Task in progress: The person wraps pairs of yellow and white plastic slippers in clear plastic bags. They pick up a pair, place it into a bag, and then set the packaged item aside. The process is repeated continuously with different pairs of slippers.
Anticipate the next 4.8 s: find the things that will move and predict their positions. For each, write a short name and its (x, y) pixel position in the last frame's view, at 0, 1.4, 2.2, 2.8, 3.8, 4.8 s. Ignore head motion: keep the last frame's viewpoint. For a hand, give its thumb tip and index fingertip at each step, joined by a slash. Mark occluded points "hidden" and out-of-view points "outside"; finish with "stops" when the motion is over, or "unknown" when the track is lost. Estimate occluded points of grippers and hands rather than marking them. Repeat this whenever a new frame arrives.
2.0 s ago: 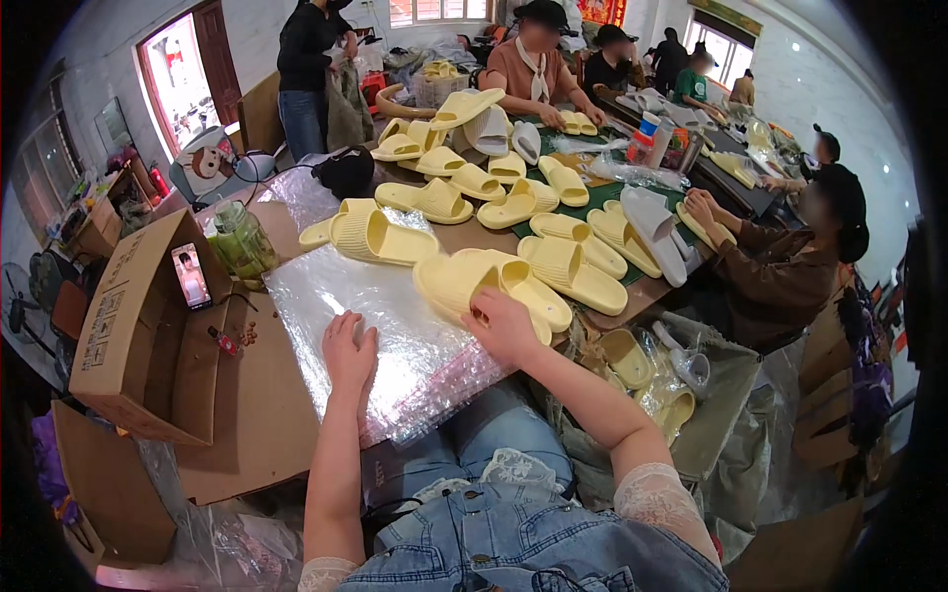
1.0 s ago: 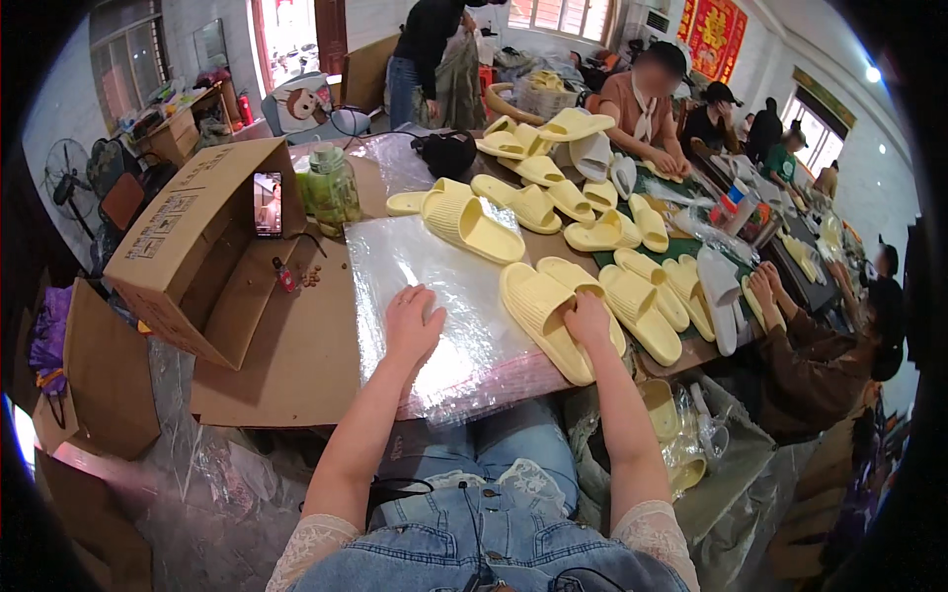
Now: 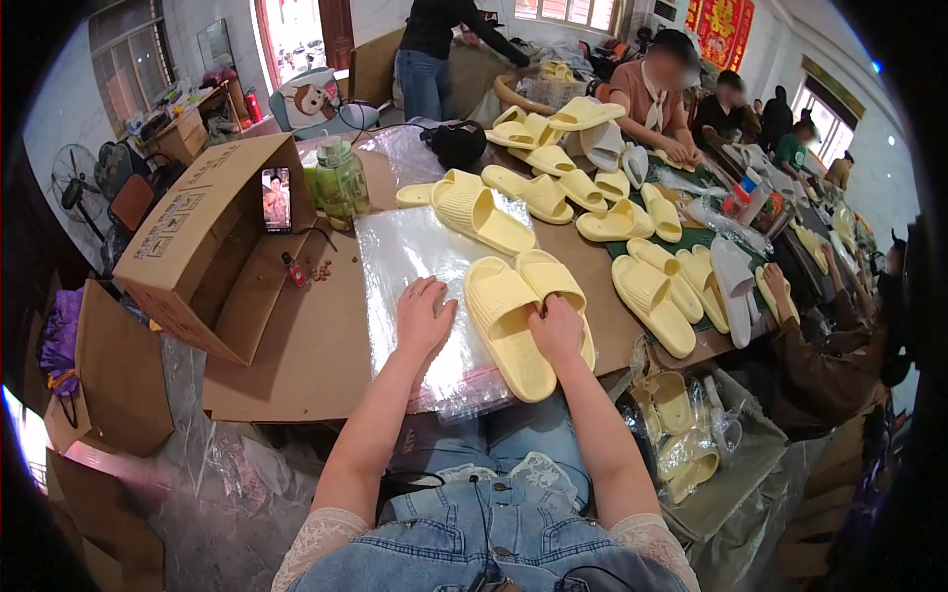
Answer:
pair of yellow slippers: (529, 317) (576, 377) (530, 409) (488, 375) (523, 345) (477, 309)
clear plastic bag: (438, 306) (438, 306) (471, 303) (472, 332) (521, 308) (484, 329)
left hand: (452, 304)/(443, 287) (464, 352)/(469, 332) (472, 333)/(477, 322) (518, 410)/(538, 391) (530, 407)/(563, 386) (489, 342)/(493, 302)
right hand: (529, 307)/(544, 313) (595, 379)/(596, 374) (534, 416)/(546, 407) (499, 381)/(511, 380) (529, 364)/(542, 363) (469, 303)/(483, 299)

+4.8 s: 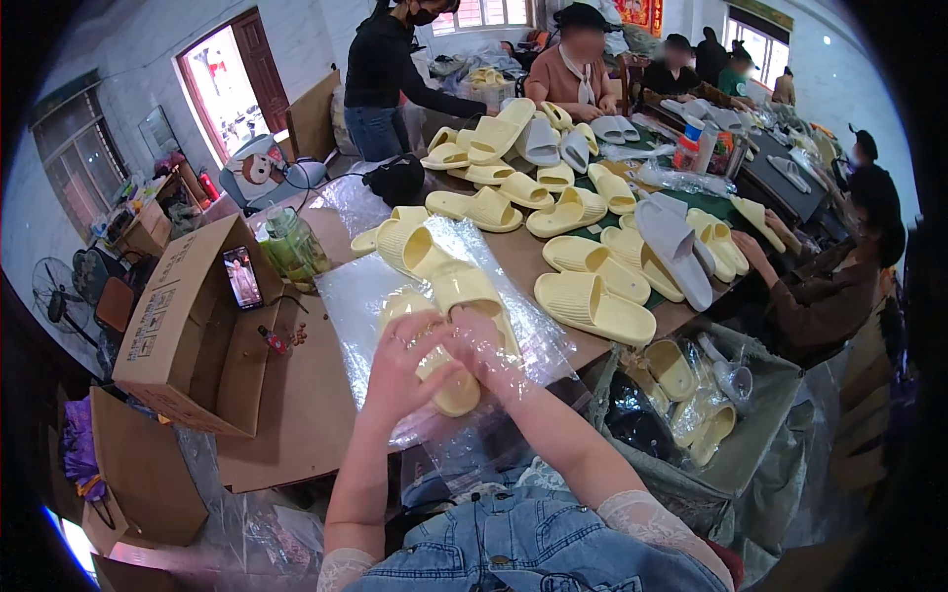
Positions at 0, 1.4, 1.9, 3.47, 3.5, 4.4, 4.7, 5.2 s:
left hand: (457, 366)/(451, 329) (418, 329)/(414, 312) stops

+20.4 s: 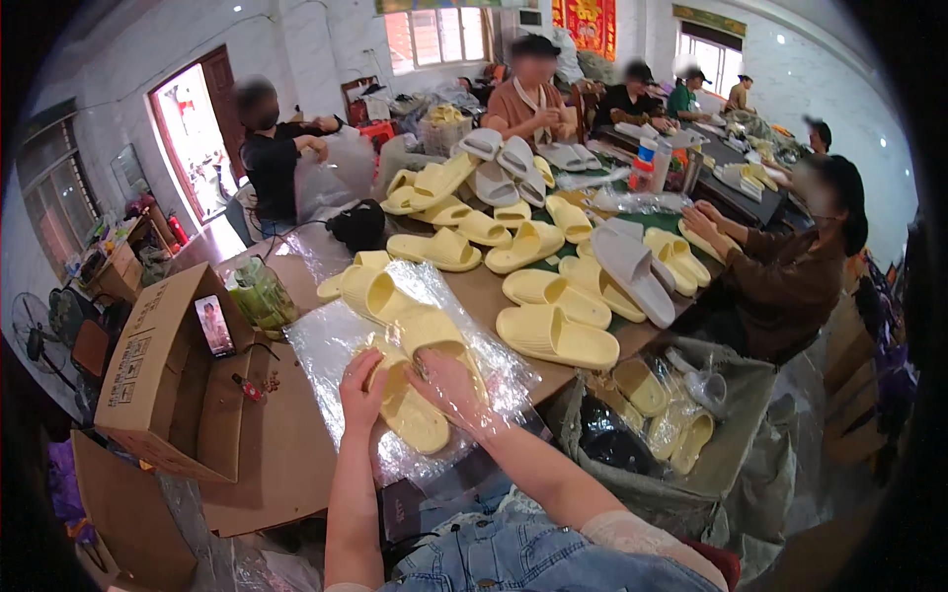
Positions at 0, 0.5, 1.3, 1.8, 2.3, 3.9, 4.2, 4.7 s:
pair of yellow slippers: (425, 376) (426, 377) (424, 376) (419, 378) (425, 376) (480, 423) (672, 410) (634, 408)
clear plastic bag: (437, 389) (438, 389) (436, 389) (430, 392) (437, 395) (487, 429) (671, 417) (633, 413)
right hand: (409, 372)/(421, 363) (408, 371)/(422, 363) (409, 371)/(420, 361) (420, 391)/(423, 363) (477, 421)/(475, 418) (491, 417)/(503, 411) (672, 399)/(687, 389) (637, 401)/(640, 398)

